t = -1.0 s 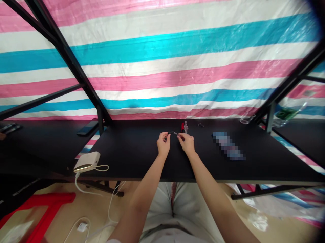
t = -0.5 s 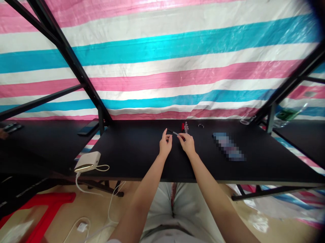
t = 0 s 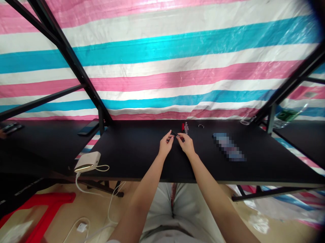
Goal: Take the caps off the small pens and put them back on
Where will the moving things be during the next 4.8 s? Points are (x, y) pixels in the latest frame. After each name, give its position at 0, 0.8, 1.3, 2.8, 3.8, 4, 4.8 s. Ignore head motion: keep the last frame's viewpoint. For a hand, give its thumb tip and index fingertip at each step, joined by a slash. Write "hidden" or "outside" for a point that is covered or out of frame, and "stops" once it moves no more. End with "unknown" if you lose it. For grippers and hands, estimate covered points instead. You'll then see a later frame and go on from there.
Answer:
small grey pen body: (177, 136) (177, 136) (175, 137) (157, 134) stops
black pen cap: (174, 134) (174, 134) (171, 135) (157, 131) stops
small grey pen body: hidden hidden hidden hidden hidden (183, 137) (172, 134)
left hand: (173, 138)/(171, 130) (173, 137)/(171, 130) (174, 137)/(173, 136) (181, 141)/(182, 128) (170, 137)/(169, 135) (167, 137)/(165, 136) (164, 135)/(163, 134)
right hand: (178, 137)/(177, 134) (176, 139)/(175, 134) (175, 139)/(173, 137) (189, 133)/(189, 133) (183, 138)/(183, 134) (182, 138)/(181, 135) (176, 138)/(173, 137)

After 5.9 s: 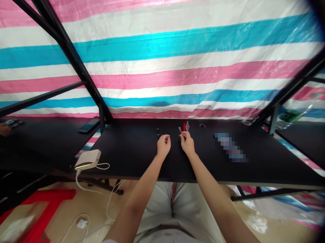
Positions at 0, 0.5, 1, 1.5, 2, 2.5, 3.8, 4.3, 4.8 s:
small grey pen body: (180, 130) (180, 129) (180, 130) (177, 133) (176, 134) (174, 134) (173, 134) (176, 134) (178, 135)
black pen cap: hidden hidden (173, 129) (173, 129) (171, 130) (168, 133) (166, 133) (171, 132) (175, 133)
left hand: (169, 138)/(170, 136) (174, 136)/(175, 128) (174, 129)/(176, 128) (173, 131)/(174, 127) (168, 137)/(169, 131) (168, 135)/(169, 131) (165, 135)/(163, 131) (171, 139)/(168, 128) (174, 141)/(173, 130)
right hand: (181, 136)/(181, 133) (181, 135)/(181, 132) (181, 135)/(181, 132) (180, 137)/(178, 135) (179, 137)/(176, 136) (178, 138)/(175, 136) (177, 138)/(174, 136) (179, 138)/(176, 135) (178, 138)/(177, 132)

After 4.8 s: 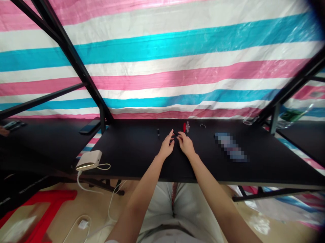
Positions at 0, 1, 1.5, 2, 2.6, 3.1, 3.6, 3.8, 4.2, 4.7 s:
small grey pen body: (178, 136) (178, 135) (178, 135) (164, 133) stops
black pen cap: (175, 133) (177, 132) (177, 132) (164, 130) stops
red pen cap: hidden hidden hidden hidden hidden hidden (184, 127) (184, 129) (178, 135) (171, 133)
left hand: (174, 142)/(173, 130) (161, 136)/(158, 133) (161, 134)/(160, 134) (155, 134)/(155, 132) (153, 135)/(152, 133) (160, 135)/(160, 132) (184, 134)/(186, 127) (183, 132)/(184, 131) (177, 137)/(176, 136) (168, 135)/(167, 134)
right hand: (179, 138)/(177, 133) (178, 138)/(179, 137) (179, 137)/(179, 136) (164, 134)/(164, 133) (162, 134)/(164, 133) (172, 133)/(172, 133) (189, 134)/(189, 133) (187, 136)/(187, 134) (184, 136)/(185, 131) (180, 138)/(179, 138)

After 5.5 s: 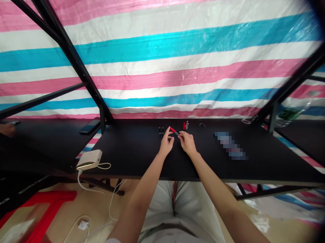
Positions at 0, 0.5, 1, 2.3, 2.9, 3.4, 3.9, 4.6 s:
small grey pen body: (178, 134) (179, 135) (173, 135) (167, 132) stops
small grey pen body: hidden hidden hidden hidden hidden hidden (186, 125) (175, 130)
red pen cap: hidden hidden hidden hidden (183, 126) (179, 135) (173, 132) (169, 130)
left hand: (173, 138)/(170, 127) (175, 141)/(173, 129) (164, 136)/(166, 131) (183, 138)/(184, 128) (183, 129)/(184, 129) (178, 138)/(178, 137) (172, 134)/(170, 134) (168, 133)/(166, 132)
right hand: (180, 137)/(179, 133) (179, 137)/(179, 132) (172, 134)/(173, 134) (190, 129)/(189, 129) (188, 132)/(187, 130) (183, 133)/(183, 129) (185, 132)/(184, 130) (179, 134)/(177, 130)

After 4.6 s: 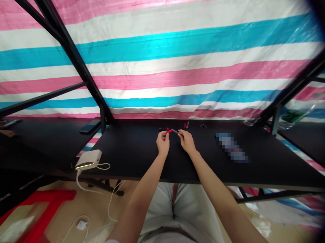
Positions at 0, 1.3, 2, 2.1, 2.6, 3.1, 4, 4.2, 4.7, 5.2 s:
small grey pen body: (188, 125) (188, 125) (187, 125) (187, 124) (183, 130) (178, 137) (178, 135) (179, 135) (181, 137) (177, 134)
red pen cap: (185, 126) (185, 126) (185, 126) (185, 126) (181, 128) (175, 137) (174, 134) (174, 134) (179, 134) (176, 130)
left hand: (168, 134)/(167, 133) (164, 136)/(165, 132) (166, 137)/(167, 133) (166, 137)/(167, 133) (169, 138)/(171, 134) (175, 140)/(177, 135) (172, 135)/(171, 133) (172, 136)/(171, 133) (174, 139)/(175, 131) (167, 137)/(169, 133)
right hand: (180, 135)/(178, 131) (170, 133)/(172, 134) (185, 128)/(189, 126) (184, 128)/(187, 127) (181, 131)/(182, 132) (177, 139)/(177, 139) (179, 136)/(178, 134) (179, 136)/(177, 135) (177, 136)/(178, 136) (174, 133)/(176, 134)

